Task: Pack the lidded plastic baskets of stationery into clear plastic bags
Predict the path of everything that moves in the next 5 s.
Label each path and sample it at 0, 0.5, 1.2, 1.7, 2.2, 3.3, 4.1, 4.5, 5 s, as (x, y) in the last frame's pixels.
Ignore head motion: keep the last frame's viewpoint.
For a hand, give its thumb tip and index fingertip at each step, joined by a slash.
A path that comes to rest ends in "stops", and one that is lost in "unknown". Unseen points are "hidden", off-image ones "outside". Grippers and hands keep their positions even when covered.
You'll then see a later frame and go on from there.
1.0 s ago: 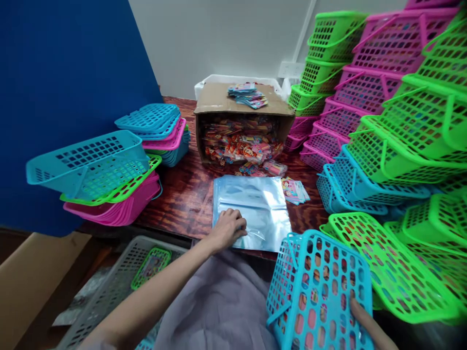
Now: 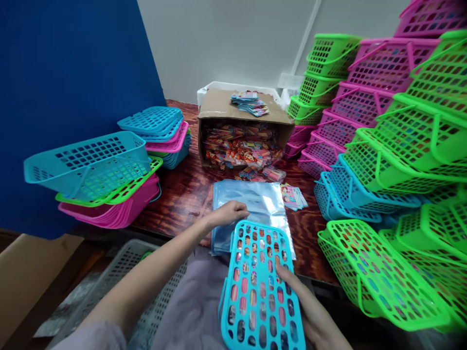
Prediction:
blue lidded basket of stationery: (261, 287) (257, 283) (258, 279) (257, 278) (260, 269) (259, 267) (259, 277) (260, 279) (260, 294)
clear plastic bag: (252, 214) (252, 211) (252, 213) (254, 211) (254, 208) (252, 208) (258, 226) (259, 237) (259, 257)
left hand: (249, 214)/(243, 219) (238, 215)/(237, 215) (228, 228)/(230, 233) (234, 224)/(232, 231) (238, 218)/(239, 226) (240, 232)/(248, 228) (227, 248)/(230, 246) (231, 249)/(233, 255) (229, 275)/(229, 283)
right hand: (274, 263)/(261, 260) (272, 262)/(264, 256) (265, 253)/(257, 253) (275, 263)/(265, 256) (294, 248)/(284, 244) (293, 247)/(291, 244) (284, 271)/(288, 258) (281, 265)/(277, 261) (279, 294)/(276, 286)

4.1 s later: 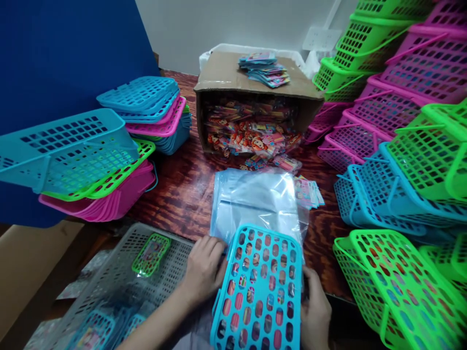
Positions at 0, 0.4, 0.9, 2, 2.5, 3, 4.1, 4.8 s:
blue lidded basket of stationery: (260, 290) (260, 293) (258, 312) (259, 315) (256, 311) (261, 311) (242, 204) (243, 209)
clear plastic bag: (263, 228) (263, 242) (261, 267) (257, 301) (256, 298) (259, 300) (241, 213) (243, 215)
left hand: (224, 254)/(228, 251) (229, 255)/(231, 261) (225, 284)/(225, 294) (202, 309)/(210, 307) (226, 310)/(226, 265) (236, 325)/(237, 261) (232, 213)/(234, 205) (237, 216)/(223, 199)
right hand: (290, 283)/(295, 268) (287, 278)/(282, 272) (282, 314)/(278, 302) (314, 342)/(291, 313) (282, 337)/(270, 305) (309, 342)/(285, 287) (291, 260)/(294, 255) (313, 201)/(313, 200)

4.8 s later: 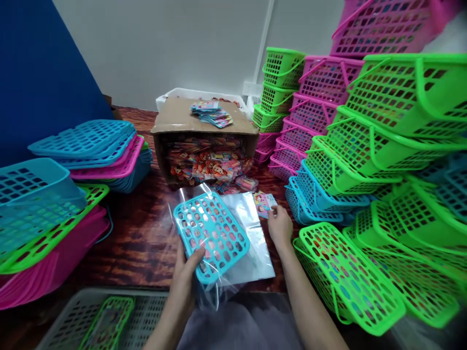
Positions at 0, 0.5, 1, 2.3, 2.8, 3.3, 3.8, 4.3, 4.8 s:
blue lidded basket of stationery: (211, 236) (216, 241) (216, 245) (214, 247) (215, 252) (216, 252) (215, 247) (215, 245) (218, 241)
clear plastic bag: (212, 243) (216, 249) (216, 251) (212, 252) (214, 261) (215, 259) (214, 252) (214, 249) (218, 247)
pink cartoon picture card: (265, 203) (267, 204) hidden (284, 268) (250, 332) (225, 271) (215, 260) (211, 243) (212, 240)
left hand: (205, 245)/(191, 231) (196, 255)/(178, 239) (201, 277)/(200, 256) (219, 320)/(231, 305) (224, 318)/(232, 314) (222, 318)/(233, 314) (220, 322)/(232, 315) (222, 323)/(231, 319) (183, 247)/(188, 243)

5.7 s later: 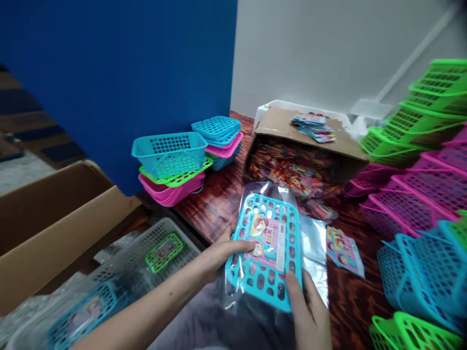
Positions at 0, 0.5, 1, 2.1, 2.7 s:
blue lidded basket of stationery: (266, 249) (177, 290) (107, 322) (144, 261) (124, 255)
clear plastic bag: (264, 253) (178, 295) (108, 328) (142, 267) (126, 257)
pink cartoon picture card: (266, 240) (169, 284) (91, 318) (132, 259) (109, 256)

